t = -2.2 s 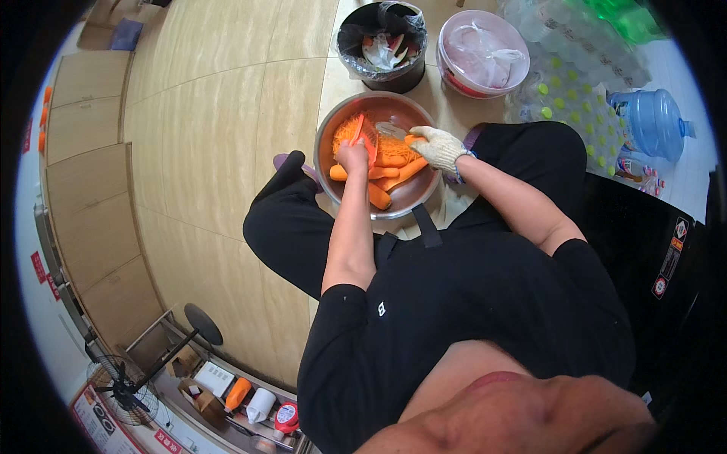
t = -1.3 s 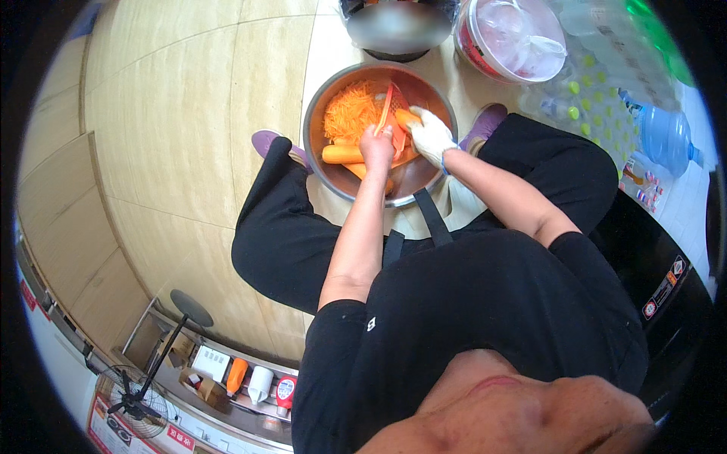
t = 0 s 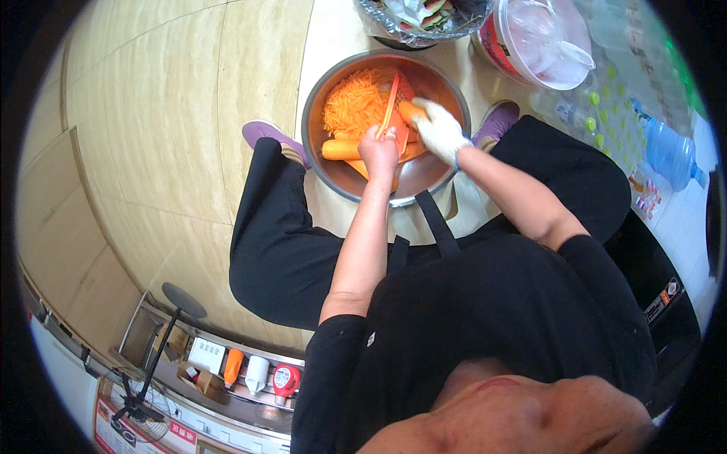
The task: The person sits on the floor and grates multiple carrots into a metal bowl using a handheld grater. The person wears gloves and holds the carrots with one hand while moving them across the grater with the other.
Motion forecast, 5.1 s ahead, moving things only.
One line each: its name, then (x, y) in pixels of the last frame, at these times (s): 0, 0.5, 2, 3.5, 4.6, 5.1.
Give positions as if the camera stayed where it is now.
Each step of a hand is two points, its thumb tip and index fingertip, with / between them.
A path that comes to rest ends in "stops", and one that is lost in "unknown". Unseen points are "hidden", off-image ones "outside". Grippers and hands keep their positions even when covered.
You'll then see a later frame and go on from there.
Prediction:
orange plastic grater: (398, 108) (390, 115) (391, 109) (391, 111) (387, 107) (405, 123)
partly grated peeled carrot: (411, 113) (405, 95) (398, 127) (406, 88) (440, 104) (477, 152)
left hand: (394, 129)/(389, 136) (388, 128)/(381, 138) (383, 128)/(380, 133) (383, 127)/(379, 137) (371, 114)/(368, 118) (388, 129)/(384, 130)
right hand: (414, 114)/(417, 102) (407, 103)/(411, 89) (403, 122)/(403, 105) (399, 97)/(405, 84) (440, 106)/(441, 92) (485, 156)/(479, 133)

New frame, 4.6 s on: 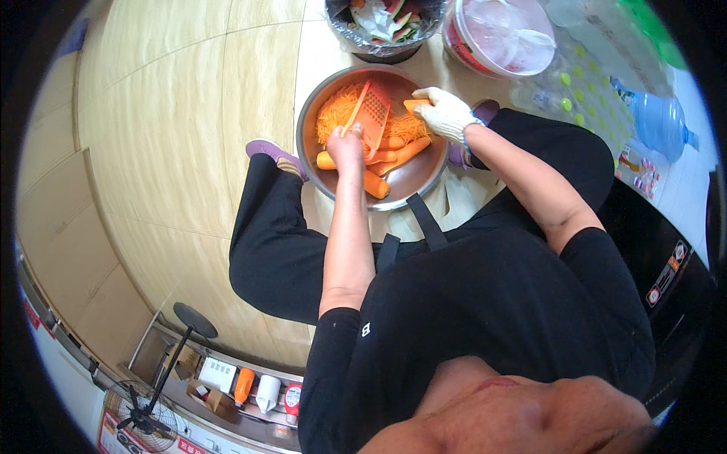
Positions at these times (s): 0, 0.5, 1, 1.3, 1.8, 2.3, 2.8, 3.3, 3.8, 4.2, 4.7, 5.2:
orange plastic grater: (370, 116) (389, 129) (365, 117) (342, 120) (344, 125) (359, 147) (375, 148) (369, 146) (371, 145) (370, 141) (336, 121) (329, 121)
partly grated peeled carrot: (417, 107) (448, 140) (447, 130) (433, 133) (394, 159) (391, 138) (387, 121) (386, 115) (389, 115) (389, 116) (400, 109) (404, 120)
left hand: (357, 123)/(355, 127) (373, 136)/(371, 137) (362, 123)/(351, 122) (328, 130)/(324, 134) (337, 123)/(336, 126) (363, 131)/(349, 139) (375, 139)/(364, 139) (373, 134)/(361, 134) (378, 134)/(369, 130) (377, 133)/(369, 126) (333, 128)/(313, 127) (317, 123)/(306, 126)
right hand: (416, 108)/(418, 97) (455, 142)/(448, 123) (452, 136)/(446, 116) (437, 144)/(431, 120) (407, 160)/(385, 141) (427, 102)/(393, 126) (415, 87)/(389, 112) (409, 87)/(385, 112) (415, 89)/(391, 110) (413, 94)/(391, 112) (406, 99)/(396, 97) (393, 118)/(389, 117)

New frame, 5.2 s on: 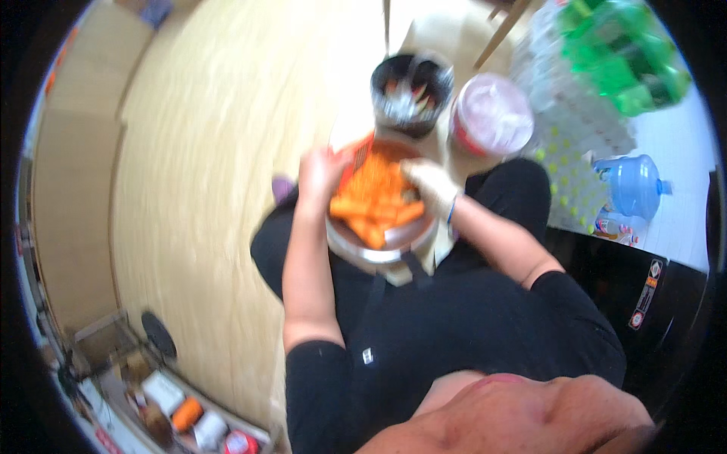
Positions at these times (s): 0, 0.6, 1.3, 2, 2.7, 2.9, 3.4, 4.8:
orange plastic grater: (356, 159) (363, 158) (367, 160) (366, 160) (379, 162) (376, 164) (374, 165) (391, 198)
partly grated peeled carrot: (409, 171) (393, 180) (393, 181) (391, 183) (392, 183) (396, 181) (401, 179) (408, 178)
left hand: (347, 157)/(338, 158) (362, 158)/(343, 164) (365, 158)/(347, 161) (362, 155)/(344, 158) (372, 149)/(357, 155) (372, 150)/(358, 155) (367, 150)/(357, 157) (372, 179)/(375, 187)
right hand: (401, 167)/(398, 169) (390, 171)/(387, 174) (387, 171)/(386, 175) (387, 172)/(384, 178) (391, 173)/(386, 180) (396, 172)/(391, 177) (398, 170)/(394, 176) (414, 164)/(406, 163)

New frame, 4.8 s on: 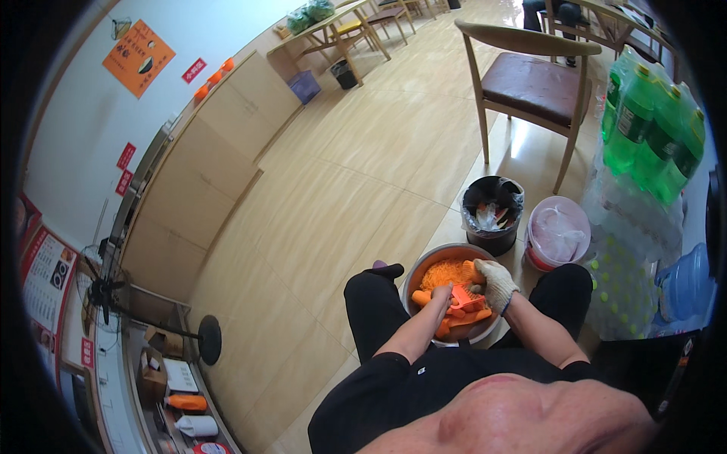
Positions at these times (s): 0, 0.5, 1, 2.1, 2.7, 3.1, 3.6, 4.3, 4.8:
orange plastic grater: (465, 300) (465, 299) (462, 298) (464, 296) (466, 300) (466, 296) (459, 298) (450, 275) (454, 292)
left hand: (453, 280)/(454, 287) (454, 278)/(453, 286) (454, 276)/(453, 285) (456, 275)/(456, 284) (457, 278)/(456, 287) (457, 277)/(455, 286) (453, 278)/(453, 285) (440, 267)/(440, 275) (442, 275)/(447, 281)

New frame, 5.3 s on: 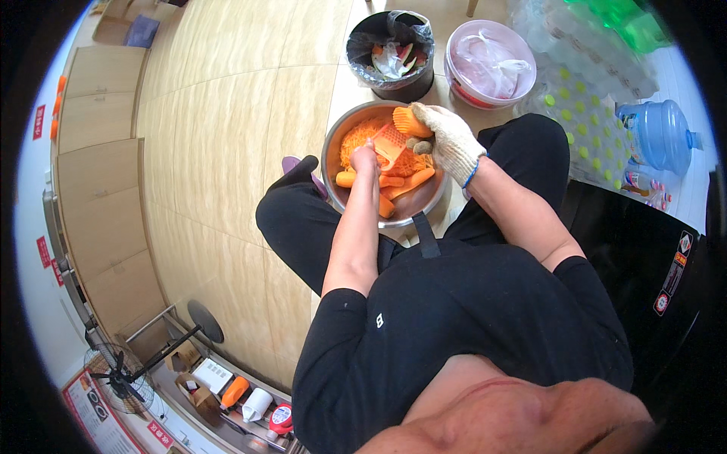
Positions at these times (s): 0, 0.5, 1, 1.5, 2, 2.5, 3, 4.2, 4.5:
orange plastic grater: (387, 148) (370, 154) (377, 150) (377, 159) (377, 159) (379, 158) (378, 157) (360, 149) (373, 156)
partly grated peeled carrot: (410, 121) (405, 125) (407, 133) (401, 134) (400, 136) (401, 137) (400, 140) (406, 133) (410, 136)
left hand: (368, 138)/(371, 150) (354, 151)/(358, 162) (362, 143)/(364, 149) (359, 155)/(363, 160) (361, 155)/(362, 160) (363, 154)/(365, 159) (365, 153)/(365, 159) (342, 149)/(349, 156) (354, 156)/(357, 161)
right hand: (417, 105)/(411, 109) (414, 111)/(406, 114) (410, 117)/(402, 121) (404, 118)/(397, 123) (402, 119)/(395, 124) (402, 121)/(396, 128) (402, 124)/(396, 127) (410, 116)/(405, 122) (414, 120)/(409, 124)

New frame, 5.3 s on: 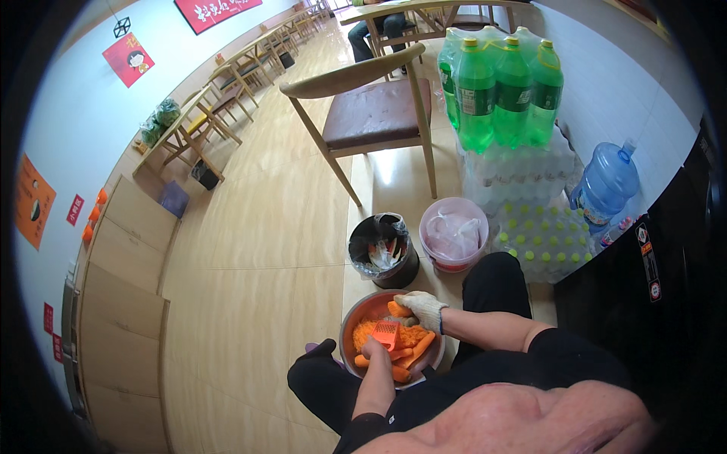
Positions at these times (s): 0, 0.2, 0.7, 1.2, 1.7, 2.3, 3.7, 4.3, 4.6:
partly grated peeled carrot: (399, 309) (399, 310) (397, 313) (413, 309) (393, 332) (407, 321) (418, 329) stops
left hand: (369, 332)/(371, 337) (376, 330)/(377, 332) (386, 331)/(384, 332) (384, 333)/(379, 334) (385, 335)/(382, 337) (390, 337)/(387, 338) (388, 328)/(386, 329) stops
right hand: (396, 297)/(395, 303) (396, 298)/(393, 303) (394, 300)/(393, 306) (409, 299)/(409, 298) (396, 330)/(397, 320) (406, 323)/(408, 314) (420, 332)/(419, 330) (416, 333)/(416, 334) (415, 333)/(416, 338)

